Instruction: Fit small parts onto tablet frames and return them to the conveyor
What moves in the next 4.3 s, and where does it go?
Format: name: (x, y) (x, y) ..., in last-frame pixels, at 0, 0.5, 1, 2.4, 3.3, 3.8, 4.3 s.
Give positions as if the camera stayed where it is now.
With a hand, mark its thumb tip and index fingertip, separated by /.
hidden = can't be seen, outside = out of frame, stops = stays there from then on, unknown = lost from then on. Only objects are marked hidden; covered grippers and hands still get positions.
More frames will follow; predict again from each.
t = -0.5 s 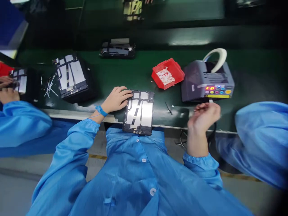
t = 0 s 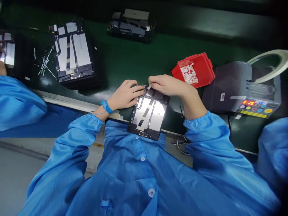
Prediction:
black tablet frame with silver panels: (149, 112) (149, 113) (148, 113) (148, 117) (56, 52) stops
black tablet frame with silver panels: (131, 28) (131, 28) (131, 28) (131, 28) (131, 28) (96, 32) hidden
left hand: (137, 99)/(147, 95) (139, 100)/(146, 96) (140, 99)/(147, 93) (130, 127)/(128, 116) (51, 80)/(51, 75) (87, 102)/(93, 102) (90, 99)/(96, 101)
right hand: (149, 87)/(154, 89) (145, 88)/(149, 90) (146, 89)/(147, 92) (160, 134)/(160, 123) (92, 22)/(100, 35) (100, 15)/(110, 23) unknown

